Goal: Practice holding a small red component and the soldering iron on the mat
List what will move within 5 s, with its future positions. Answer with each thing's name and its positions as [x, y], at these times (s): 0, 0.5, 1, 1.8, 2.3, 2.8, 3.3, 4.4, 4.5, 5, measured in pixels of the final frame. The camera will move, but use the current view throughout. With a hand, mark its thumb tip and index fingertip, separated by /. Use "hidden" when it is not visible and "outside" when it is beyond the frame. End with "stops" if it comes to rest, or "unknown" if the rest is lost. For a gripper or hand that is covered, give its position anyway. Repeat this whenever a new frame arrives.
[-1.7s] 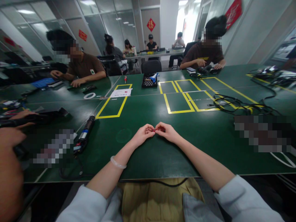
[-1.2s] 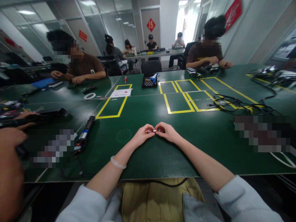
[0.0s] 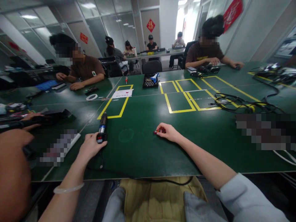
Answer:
black and blue corded soldering iron: [102, 128] [147, 121] [155, 121] [142, 123] [93, 133] [88, 133] [88, 135] stops
left hand: [107, 141]/[101, 135] [148, 135]/[144, 125] [156, 136]/[154, 123] [140, 136]/[137, 125] [94, 145]/[88, 137] [89, 145]/[86, 145] [145, 128]/[148, 125] [157, 132]/[156, 131] stops

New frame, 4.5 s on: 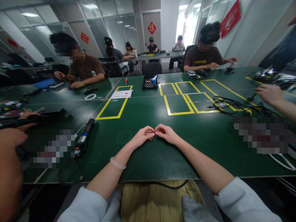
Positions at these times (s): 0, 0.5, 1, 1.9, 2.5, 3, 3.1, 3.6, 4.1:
black and blue corded soldering iron: [84, 136] [84, 136] [84, 136] [101, 131] [111, 128] [151, 122] [153, 122] [155, 121] [148, 122]

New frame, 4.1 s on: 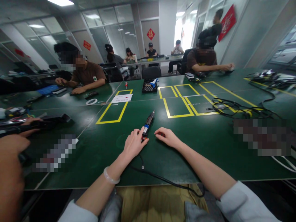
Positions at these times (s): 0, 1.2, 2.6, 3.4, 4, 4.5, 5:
black and blue corded soldering iron: [148, 126] [87, 136] [85, 137] [85, 137] [85, 137] [88, 136] [126, 128]
left hand: [147, 139]/[144, 127] [90, 146]/[83, 142] [153, 135]/[153, 136] [154, 137]/[153, 136] [108, 139]/[103, 132] [93, 147]/[87, 142] [127, 142]/[122, 133]

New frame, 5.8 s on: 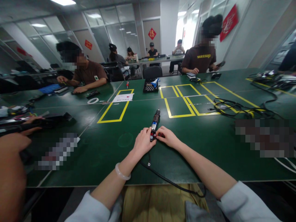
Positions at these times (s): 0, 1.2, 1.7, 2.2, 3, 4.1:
black and blue corded soldering iron: [154, 125] [115, 130] [87, 136] stops
left hand: [155, 140]/[153, 129] [112, 143]/[107, 134] [85, 148]/[80, 142] [102, 140]/[100, 140] [153, 131]/[155, 132] [156, 138]/[155, 134]

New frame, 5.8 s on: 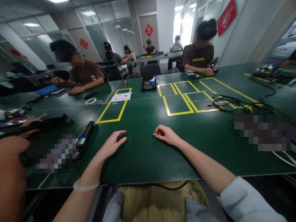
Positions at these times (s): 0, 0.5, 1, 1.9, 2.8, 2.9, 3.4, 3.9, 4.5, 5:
black and blue corded soldering iron: [84, 139] [96, 135] [105, 133] [153, 124] [137, 127] [126, 130] [86, 138] stops

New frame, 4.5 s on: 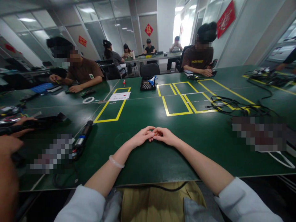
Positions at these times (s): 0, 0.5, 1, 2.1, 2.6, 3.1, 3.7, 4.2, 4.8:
black and blue corded soldering iron: [81, 139] [81, 139] [81, 139] [81, 139] [81, 139] [100, 133] [149, 123] [151, 123] [152, 122]
left hand: [154, 133]/[156, 130] [153, 133]/[154, 134] [154, 137]/[153, 134] [136, 141]/[137, 133] [79, 154]/[74, 148] [104, 146]/[99, 139] [152, 137]/[149, 127] [153, 138]/[151, 127] [154, 134]/[150, 124]

